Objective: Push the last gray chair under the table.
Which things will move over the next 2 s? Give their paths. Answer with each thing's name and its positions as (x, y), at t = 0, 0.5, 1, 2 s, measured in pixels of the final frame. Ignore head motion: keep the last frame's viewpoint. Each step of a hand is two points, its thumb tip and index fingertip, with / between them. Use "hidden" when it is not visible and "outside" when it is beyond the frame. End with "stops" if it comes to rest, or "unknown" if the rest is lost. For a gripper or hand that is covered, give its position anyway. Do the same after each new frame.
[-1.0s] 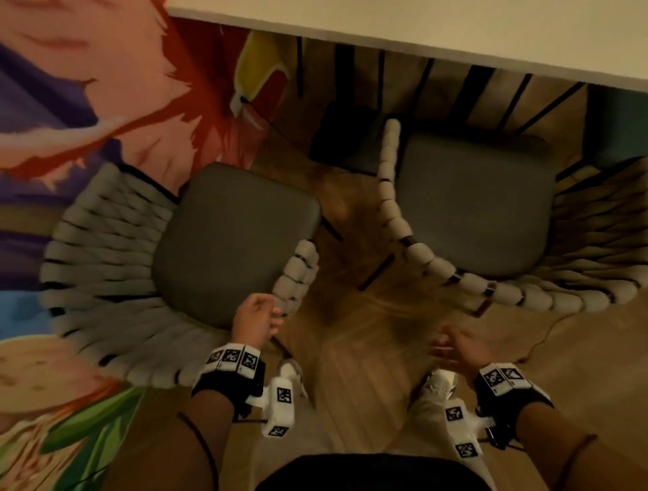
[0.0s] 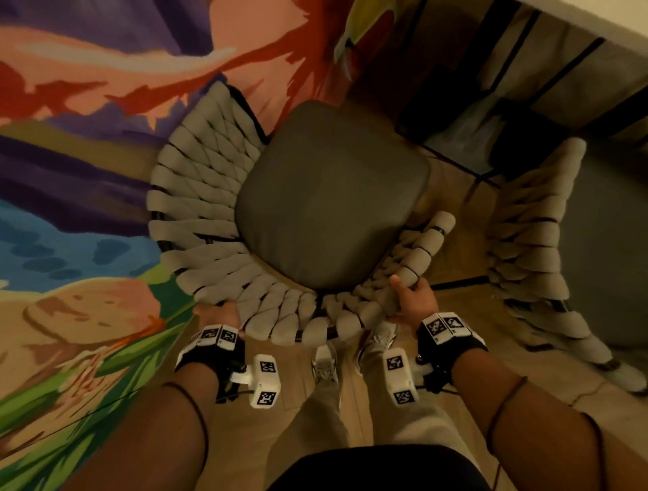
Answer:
gray chair with woven backrest: (304, 218) (357, 156) (381, 126) (400, 111)
left hand: (229, 304)/(209, 304) (282, 241)/(264, 249) (308, 208)/(287, 212) (334, 194)/(312, 195)
right hand: (391, 276)/(398, 277) (436, 216)/(443, 222) (461, 185)/(466, 192) (487, 166)/(488, 174)

